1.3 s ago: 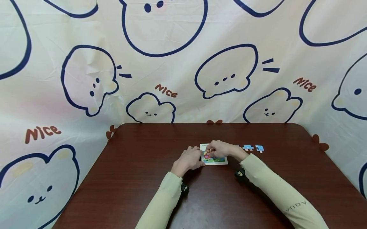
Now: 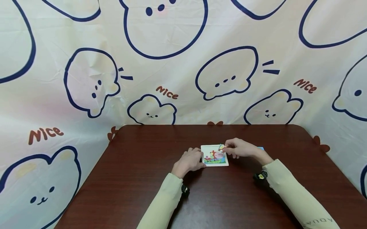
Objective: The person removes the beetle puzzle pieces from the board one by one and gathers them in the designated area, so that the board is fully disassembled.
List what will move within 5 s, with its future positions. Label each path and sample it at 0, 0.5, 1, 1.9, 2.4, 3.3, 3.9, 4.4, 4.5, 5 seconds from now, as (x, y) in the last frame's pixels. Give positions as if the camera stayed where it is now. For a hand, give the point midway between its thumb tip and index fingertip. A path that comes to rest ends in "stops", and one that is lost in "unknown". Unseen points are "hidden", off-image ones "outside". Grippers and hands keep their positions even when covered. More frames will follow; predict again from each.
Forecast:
yellow and red puzzle piece: (221, 148) (235, 151) (239, 159) stops
right hand: (221, 152) (235, 154) (239, 159) (230, 155) (218, 151) (212, 154) stops

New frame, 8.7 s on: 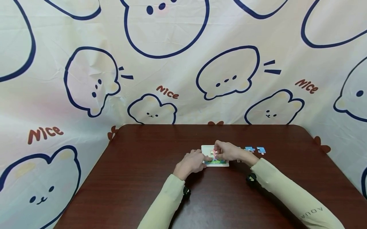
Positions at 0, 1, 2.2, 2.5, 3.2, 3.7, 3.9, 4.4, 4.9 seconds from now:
red and green puzzle piece: (214, 153) (215, 153) (224, 150) (231, 150) (243, 153) (252, 159) stops
right hand: (211, 154) (211, 153) (220, 151) (227, 151) (239, 153) (247, 157) (248, 156) (248, 157) (247, 152)

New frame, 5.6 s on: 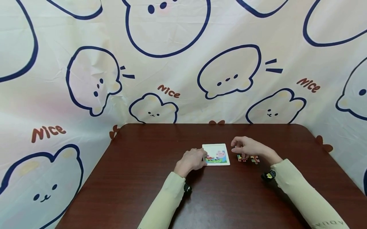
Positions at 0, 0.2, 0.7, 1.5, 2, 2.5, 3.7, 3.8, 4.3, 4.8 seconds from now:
pink puzzle piece: (221, 154) (221, 154) (221, 154) (222, 154) (222, 154) (222, 154) (244, 148) (247, 148) (260, 153) (265, 157)
right hand: (228, 149) (224, 150) (220, 154) (220, 153) (219, 154) (218, 156) (240, 148) (244, 148) (255, 151) (261, 155)

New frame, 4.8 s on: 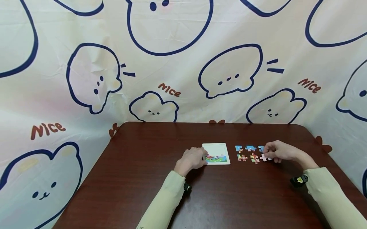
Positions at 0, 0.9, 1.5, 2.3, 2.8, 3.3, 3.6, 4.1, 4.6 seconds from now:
right hand: (261, 155) (261, 155) (245, 151) (221, 155) (211, 156) (207, 158) stops

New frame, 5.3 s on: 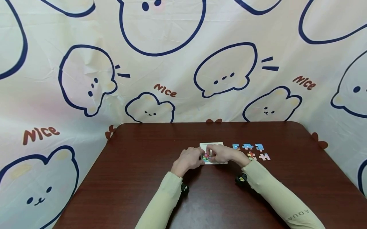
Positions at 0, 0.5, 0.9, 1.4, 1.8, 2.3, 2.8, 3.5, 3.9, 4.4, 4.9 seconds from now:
green and pink corner puzzle piece: (206, 158) (206, 158) (206, 158) (206, 158) (207, 157) (215, 154) (230, 158) (241, 165) (242, 165) stops
right hand: (205, 159) (205, 159) (205, 159) (205, 157) (206, 156) (213, 154) (228, 157) (237, 162) (239, 163) (240, 163) (228, 158)

